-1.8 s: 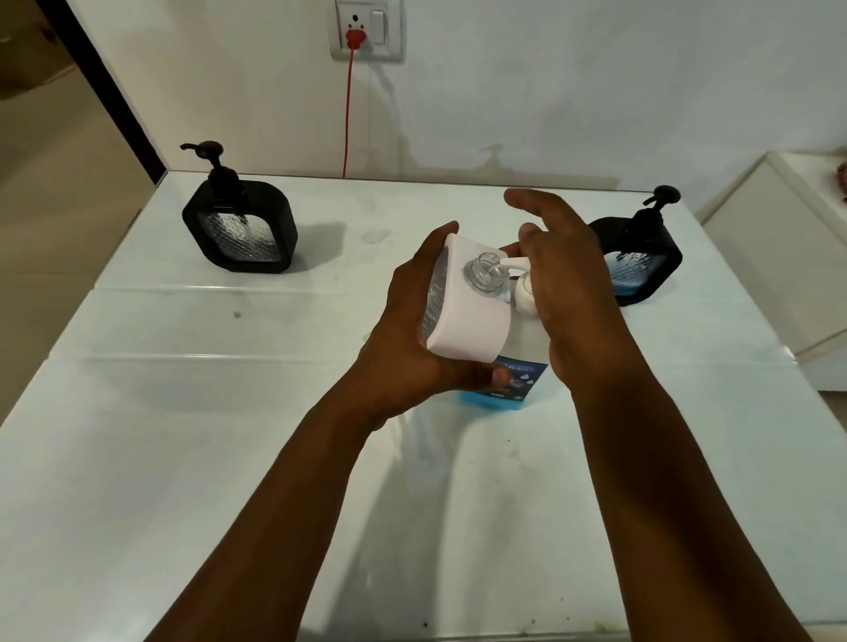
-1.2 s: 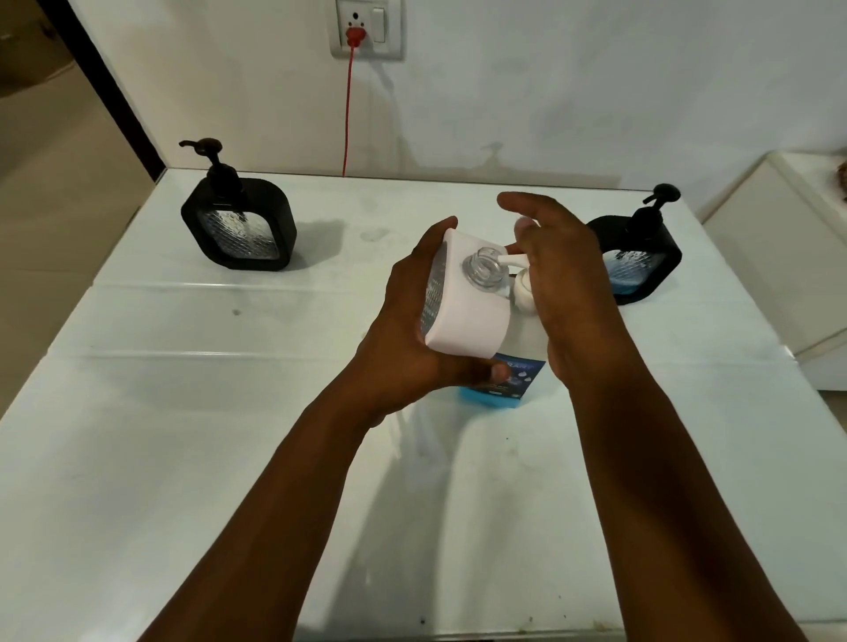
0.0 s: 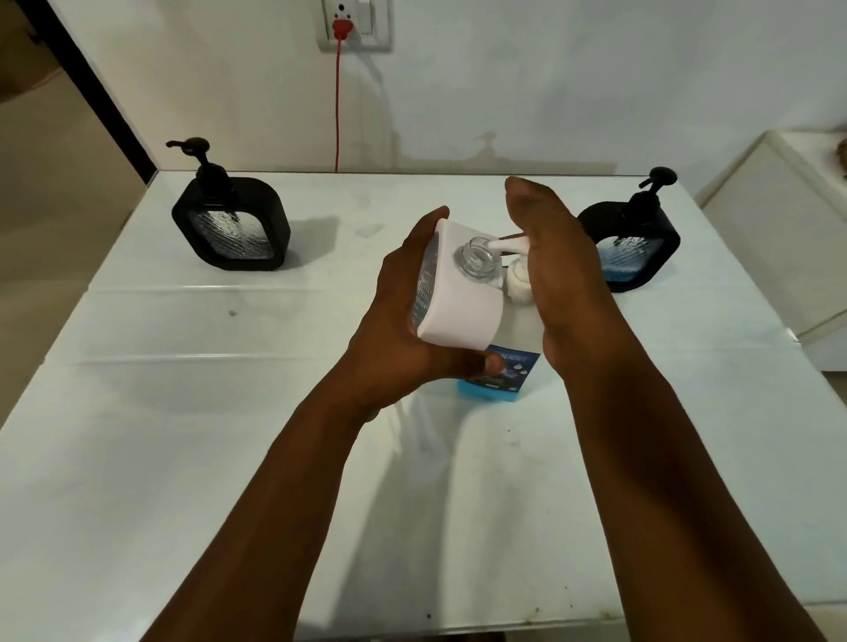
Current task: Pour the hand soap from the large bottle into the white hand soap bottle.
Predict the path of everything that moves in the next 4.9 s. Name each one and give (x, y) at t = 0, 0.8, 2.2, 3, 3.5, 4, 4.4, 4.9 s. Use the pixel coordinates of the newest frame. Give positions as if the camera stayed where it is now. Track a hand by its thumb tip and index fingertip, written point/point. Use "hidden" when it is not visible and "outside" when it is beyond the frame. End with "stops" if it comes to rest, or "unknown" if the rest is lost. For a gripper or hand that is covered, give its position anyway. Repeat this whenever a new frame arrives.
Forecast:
left hand: (515, 368)/(449, 215) (507, 359)/(446, 221) (505, 364)/(442, 218) (504, 359)/(446, 215) (502, 354)/(441, 219) (502, 353)/(446, 222) (505, 360)/(445, 219) (509, 360)/(447, 216)
right hand: (516, 189)/(506, 183) (515, 190)/(509, 168) (519, 198)/(510, 169) (505, 178)/(499, 191) (516, 176)/(521, 181) (523, 183)/(522, 168) (521, 204)/(514, 157) (523, 185)/(512, 166)

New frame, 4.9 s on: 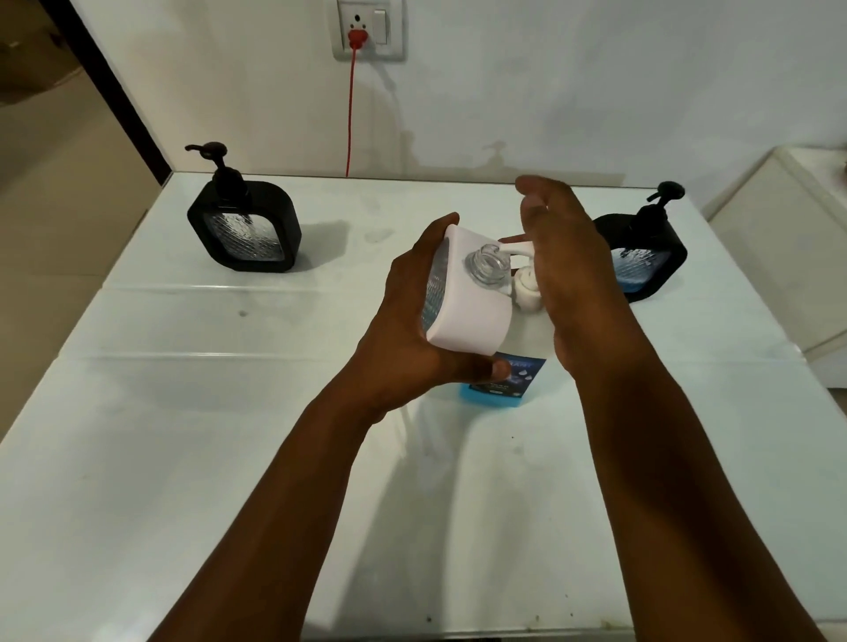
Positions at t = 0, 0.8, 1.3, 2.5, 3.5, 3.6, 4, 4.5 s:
right hand: (533, 196)/(523, 177) (540, 221)/(516, 179) (535, 196)/(521, 174) (542, 183)/(547, 147) (538, 205)/(538, 161) (535, 196)/(541, 158) (535, 201)/(519, 167) (538, 187)/(528, 160)

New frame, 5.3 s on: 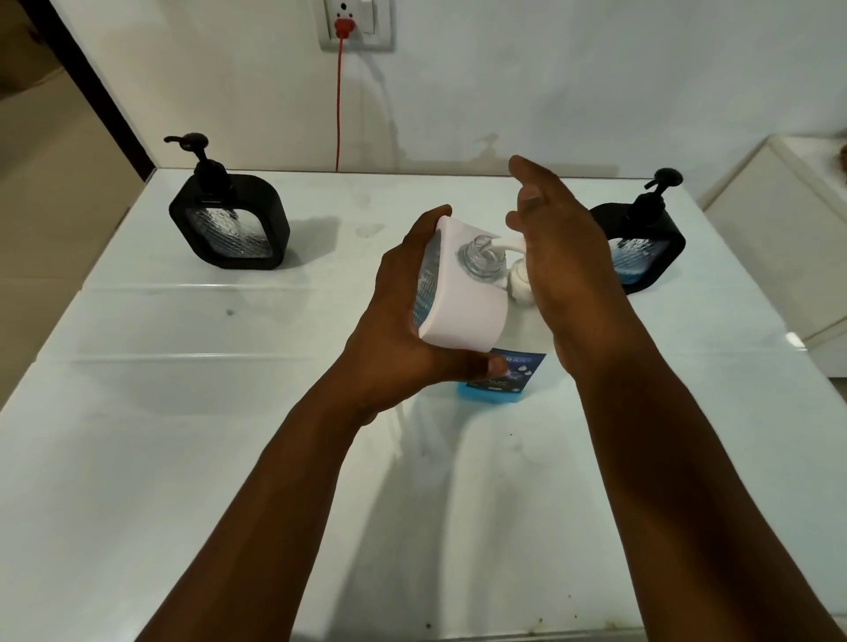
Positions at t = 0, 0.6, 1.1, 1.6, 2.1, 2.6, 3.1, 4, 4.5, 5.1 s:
right hand: (533, 183)/(516, 152) (532, 183)/(520, 150) (524, 170)/(529, 140) (524, 186)/(522, 146) (521, 189)/(514, 157) (529, 182)/(516, 152) (526, 180)/(521, 164) (523, 186)/(514, 169) (525, 211)/(512, 214) (522, 178)/(511, 177)

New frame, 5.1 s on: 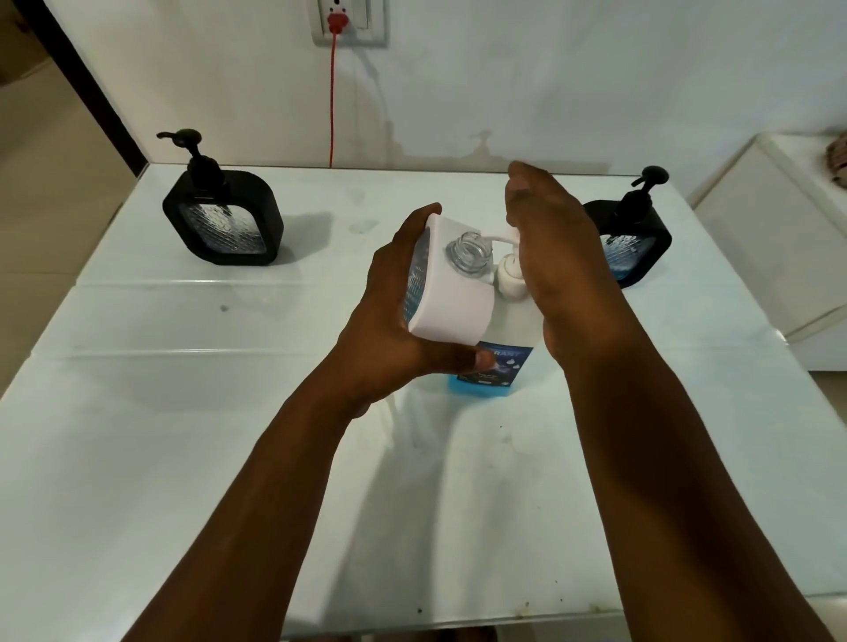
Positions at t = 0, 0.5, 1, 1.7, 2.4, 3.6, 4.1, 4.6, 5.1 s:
right hand: (510, 175)/(500, 174) (519, 205)/(502, 162) (519, 192)/(497, 158) (514, 195)/(487, 169) (516, 189)/(477, 185) (511, 190)/(480, 181) (500, 201)/(482, 198) (477, 226)/(488, 217) (507, 203)/(482, 216)

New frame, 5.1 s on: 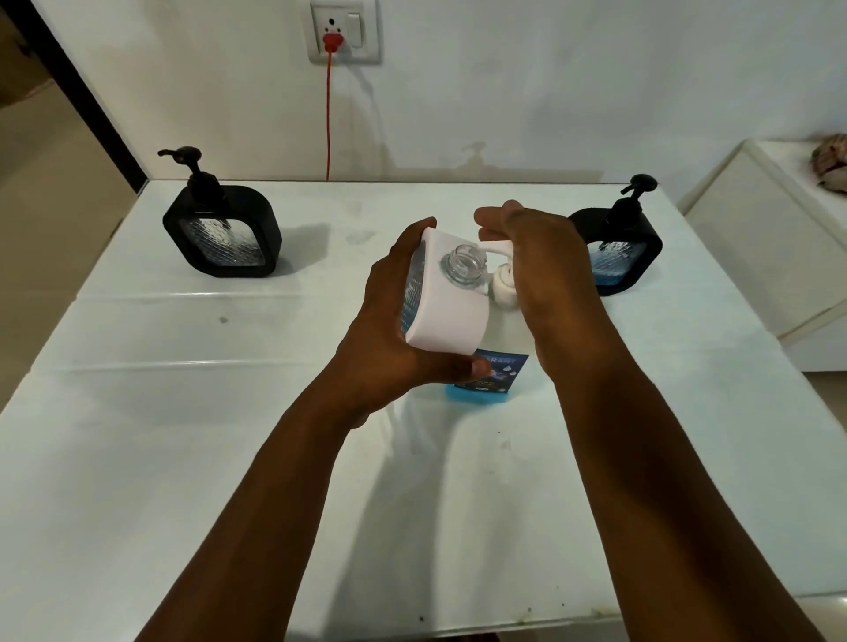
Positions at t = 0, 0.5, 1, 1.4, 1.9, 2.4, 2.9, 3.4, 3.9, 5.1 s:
right hand: (500, 213)/(476, 226) (496, 205)/(477, 227) (490, 215)/(467, 224) (494, 216)/(466, 221) (493, 200)/(477, 212) (496, 223)/(476, 236) (485, 214)/(468, 213) (494, 207)/(473, 212) (484, 208)/(472, 211) (501, 199)/(480, 195)

